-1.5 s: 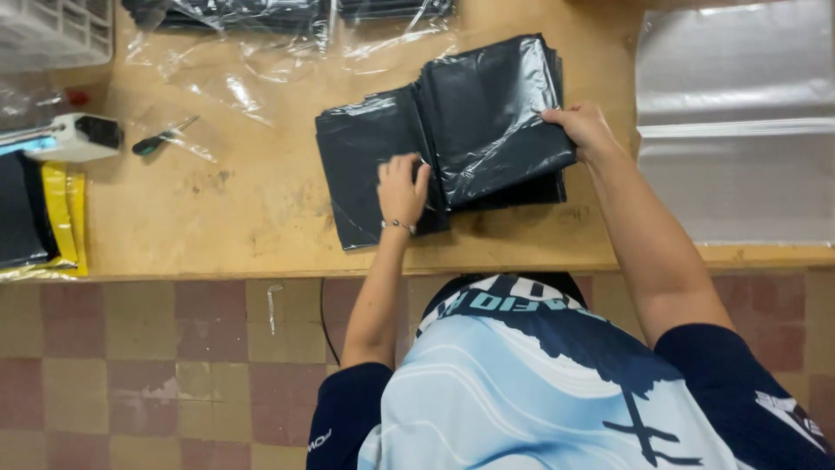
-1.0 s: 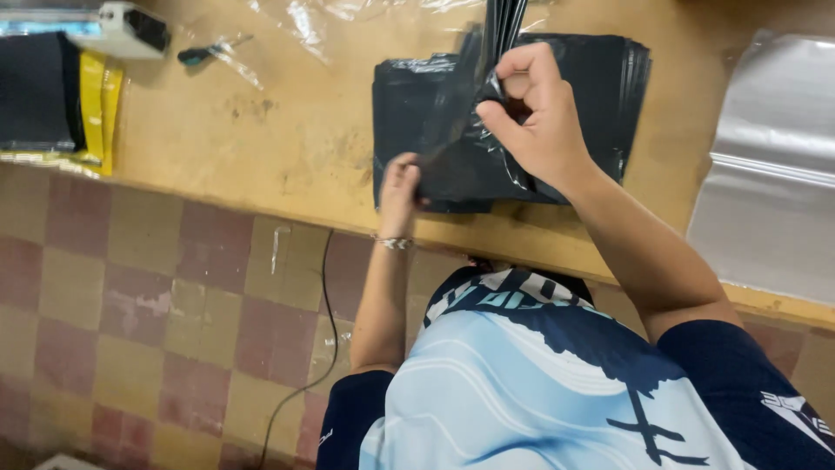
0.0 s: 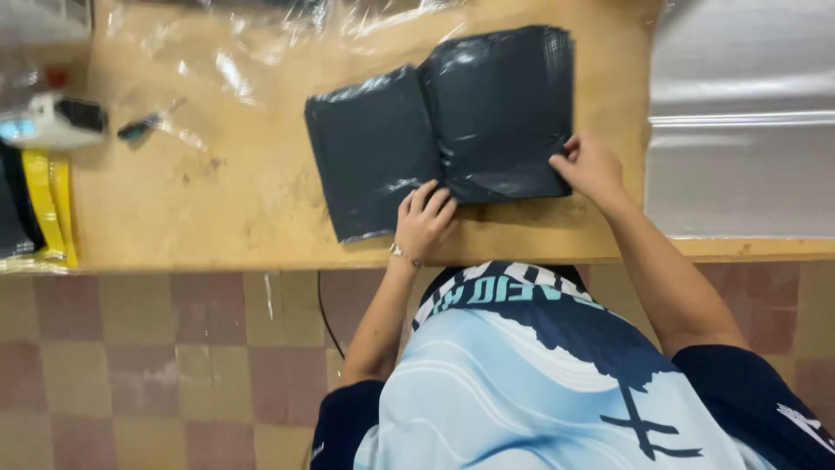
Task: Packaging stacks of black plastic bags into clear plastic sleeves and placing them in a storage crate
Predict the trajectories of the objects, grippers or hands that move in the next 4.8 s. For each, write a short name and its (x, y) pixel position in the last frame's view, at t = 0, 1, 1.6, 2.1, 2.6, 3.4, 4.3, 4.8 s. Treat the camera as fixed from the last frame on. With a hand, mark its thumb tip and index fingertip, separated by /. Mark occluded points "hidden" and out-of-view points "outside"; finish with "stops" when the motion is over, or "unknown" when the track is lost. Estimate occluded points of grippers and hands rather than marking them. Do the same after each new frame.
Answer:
small stack of black plastic bags: (500, 115) (500, 115) (500, 115) (500, 115) (500, 115) (500, 115) (561, 139) (486, 135)
thin bundle of black plastic bags: (500, 115) (523, 167) (392, 133) (377, 155) stops
left hand: (460, 217)/(457, 201) (535, 242)/(529, 245) (354, 214)/(340, 199) (329, 221)/(328, 224) (363, 229)/(327, 223) (491, 193)/(501, 174) (558, 206)/(556, 208) (439, 224)/(409, 180)
right hand: (552, 159)/(567, 149) (541, 122)/(560, 88) (409, 72)/(423, 63) (414, 88)/(422, 86) (427, 100)/(430, 82) (553, 184)/(560, 167) (579, 128)/(572, 141) (524, 102)/(535, 31)

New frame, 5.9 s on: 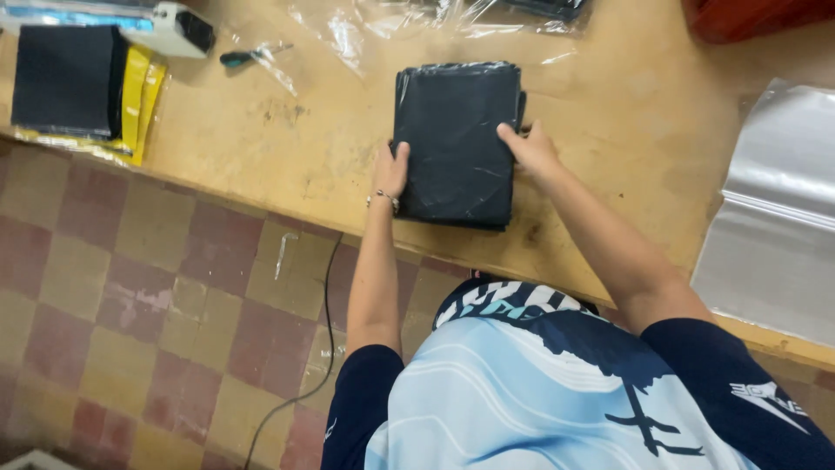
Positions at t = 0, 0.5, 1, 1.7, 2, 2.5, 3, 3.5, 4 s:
large stack of black plastic bags: (457, 144) (511, 189) (572, 203) (556, 193) stops
clear plastic sleeve: (776, 211) (776, 211) (776, 211) (776, 211) (776, 211) (776, 211) (776, 211) (776, 237) (775, 236)
left hand: (404, 140)/(393, 140) (467, 169)/(455, 172) (615, 162)/(630, 136) (761, 126)/(760, 99) (750, 112)/(746, 101) (737, 106)/(741, 95) (751, 101)/(758, 99) (747, 101)/(747, 99) (727, 111)/(728, 104)
right hand: (494, 126)/(520, 130) (559, 176)/(568, 180) (790, 211)/(817, 210) outside outside outside outside (733, 124)/(743, 114) (737, 115)/(739, 109)

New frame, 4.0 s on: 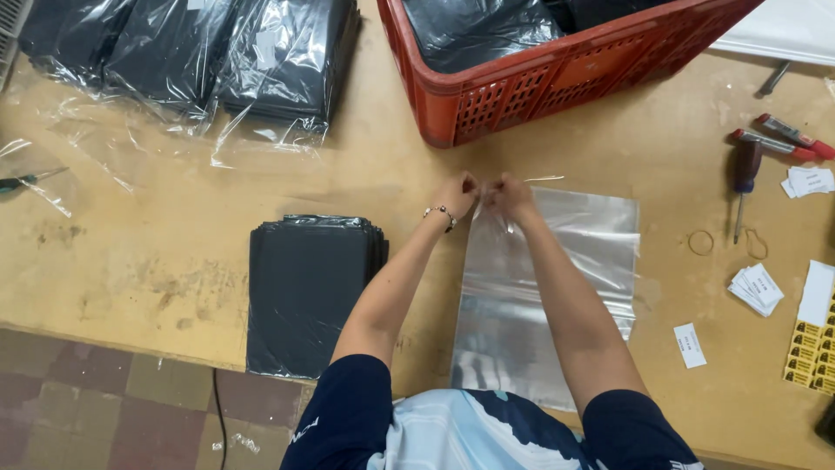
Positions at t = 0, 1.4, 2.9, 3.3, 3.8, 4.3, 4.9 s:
clear plastic sleeve: (548, 294) (547, 293) (546, 293) (544, 293) (538, 287) (393, 234) (327, 228)
left hand: (477, 193)/(478, 186) (484, 196)/(482, 188) (479, 197)/(480, 192) (477, 197)/(476, 191) (487, 286)/(483, 274) (303, 288)/(310, 285) (307, 334)/(296, 305)
right hand: (489, 195)/(493, 188) (489, 192)/(490, 191) (483, 195)/(482, 192) (499, 193)/(500, 191) (486, 177)/(485, 178) (326, 343)/(328, 291) (321, 316)/(328, 321)

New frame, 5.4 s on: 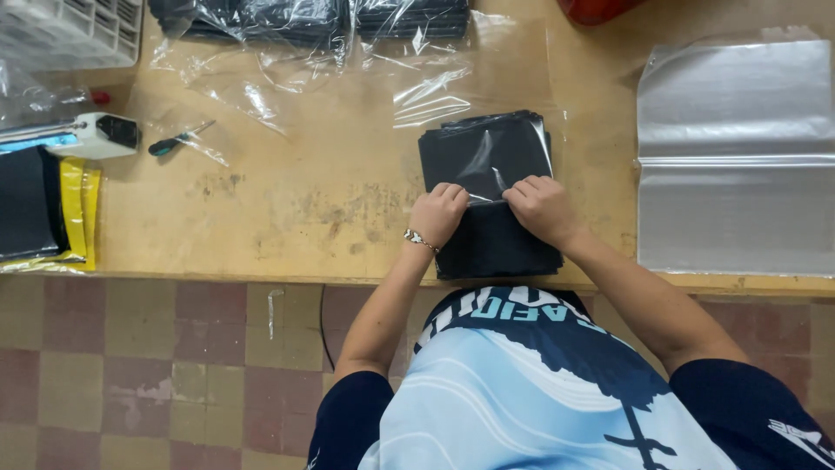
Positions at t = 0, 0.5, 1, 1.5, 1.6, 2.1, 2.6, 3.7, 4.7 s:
clear plastic sleeve: (478, 115) (474, 117) (479, 118) (477, 113) (473, 111) (492, 60) (483, 81) (488, 88) (490, 85)
left hand: (465, 201)/(462, 199) (475, 198)/(466, 195) (454, 197)/(454, 199) (401, 182)/(399, 181) (401, 172)/(391, 175) (408, 97)/(402, 103) (414, 134)/(418, 129) (432, 149)/(436, 150) (449, 143)/(430, 164)
right hand: (506, 193)/(515, 200) (506, 189)/(517, 191) (515, 190)/(519, 185) (574, 157)/(578, 156) (582, 147)/(587, 148) (591, 39)/(600, 36) (548, 109)/(548, 104) (548, 134)/(549, 138) (544, 130)/(558, 146)

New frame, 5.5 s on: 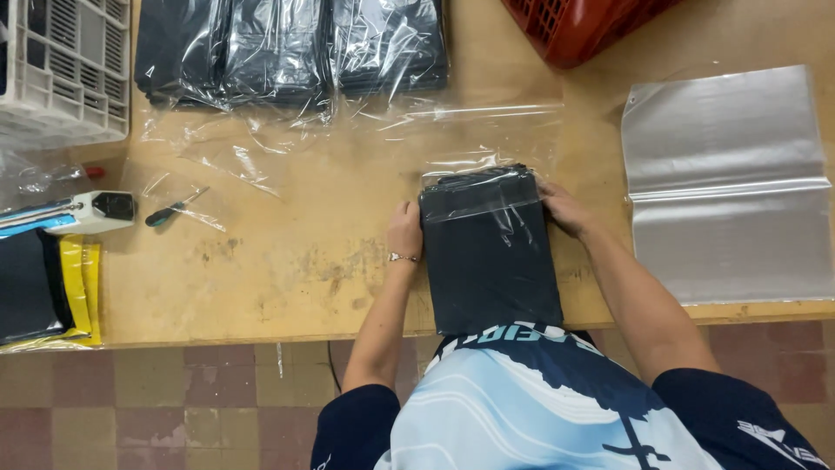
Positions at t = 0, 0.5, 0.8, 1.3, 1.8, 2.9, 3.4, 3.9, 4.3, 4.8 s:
large stack of black plastic bags: (489, 251) (493, 259) (492, 261) (493, 259) (489, 254) (485, 256) (486, 257) (490, 253) (459, 195) (478, 204)
clear plastic sleeve: (480, 154) (481, 169) (483, 175) (482, 169) (475, 162) (475, 180) (479, 227) (480, 215) (442, 170) (480, 210)
left hand: (413, 212)/(416, 213) (428, 205)/(420, 201) (425, 207)/(437, 204) (440, 227)/(442, 222) (422, 224)/(423, 226) (414, 242)/(408, 242) (435, 317)/(430, 314) (341, 247)/(350, 253) (341, 256)/(354, 291) (500, 320)/(494, 341)
right hand: (529, 196)/(517, 181) (527, 207)/(519, 194) (525, 206)/(517, 196) (542, 216)/(526, 207) (546, 199)/(551, 199) (544, 217)/(545, 210) (557, 279)/(556, 272) (614, 123)/(651, 152) (580, 54)/(564, 65) (642, 178)/(639, 175)

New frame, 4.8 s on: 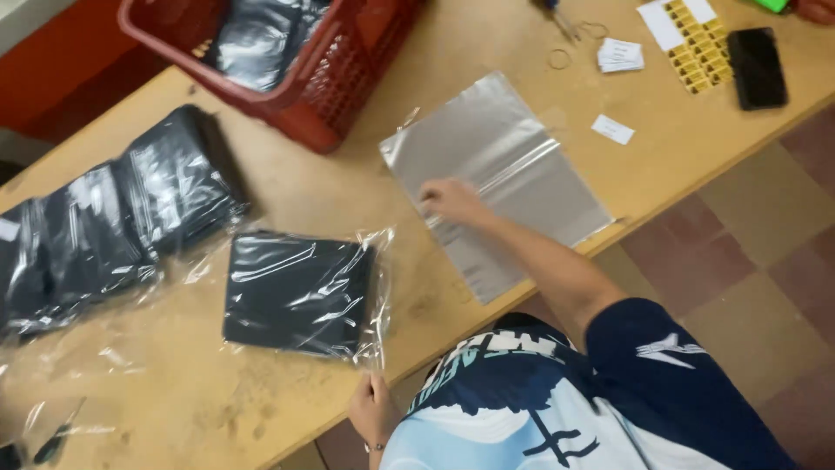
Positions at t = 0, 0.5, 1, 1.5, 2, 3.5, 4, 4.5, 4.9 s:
large stack of black plastic bags: (300, 294) (306, 284) (309, 281) (300, 287) (290, 292) (298, 312) (215, 402) outside (34, 243)
clear plastic sleeve: (311, 295) (315, 285) (316, 281) (313, 287) (298, 294) (310, 317) (229, 410) outside (47, 253)
small white paper label: (612, 129) (608, 123) (604, 112) (427, 266) (320, 331) (242, 341) (134, 441) outside outside
left hand: (374, 378)/(377, 400) (398, 338)/(404, 363) (403, 319)/(374, 318) (381, 326)/(376, 326) (392, 337)/(390, 334) (316, 363)/(327, 363) outside/(210, 452) outside (65, 364)/(49, 355)
right hand: (423, 204)/(421, 203) (607, 142)/(624, 132) (597, 135)/(606, 130) (444, 261)/(443, 258) (345, 319)/(342, 314) (318, 306)/(338, 290) (263, 388)/(266, 371) (36, 294)/(46, 269) (79, 262)/(94, 242)

